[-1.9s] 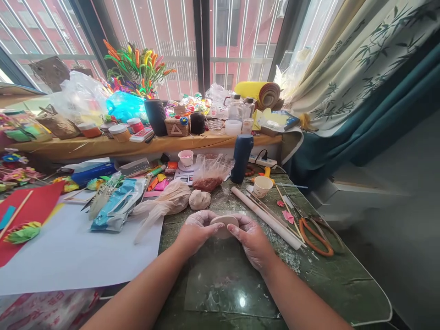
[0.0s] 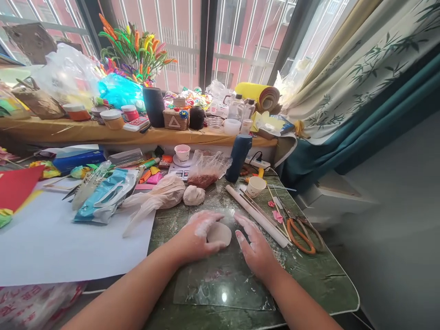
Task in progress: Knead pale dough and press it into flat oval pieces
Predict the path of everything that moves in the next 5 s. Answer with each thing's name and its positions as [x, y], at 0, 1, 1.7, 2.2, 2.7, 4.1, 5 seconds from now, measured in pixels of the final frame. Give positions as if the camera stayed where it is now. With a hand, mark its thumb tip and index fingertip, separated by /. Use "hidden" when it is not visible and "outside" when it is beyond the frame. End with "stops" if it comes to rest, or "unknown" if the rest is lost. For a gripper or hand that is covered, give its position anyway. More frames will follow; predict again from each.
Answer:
flat oval piece of pale dough: [219, 235] [223, 231] [233, 205] [226, 226] hidden hidden [226, 237]
left hand: [223, 243]/[224, 219] [225, 226]/[220, 223] [201, 194]/[222, 202] [219, 226]/[225, 211] [188, 194]/[193, 199] [204, 203]/[205, 208] [227, 255]/[234, 224]
right hand: [238, 233]/[234, 215] [235, 229]/[230, 220] [248, 203]/[244, 194] [246, 211]/[225, 210] [258, 242]/[273, 199] [199, 257]/[210, 221] [244, 224]/[241, 214]

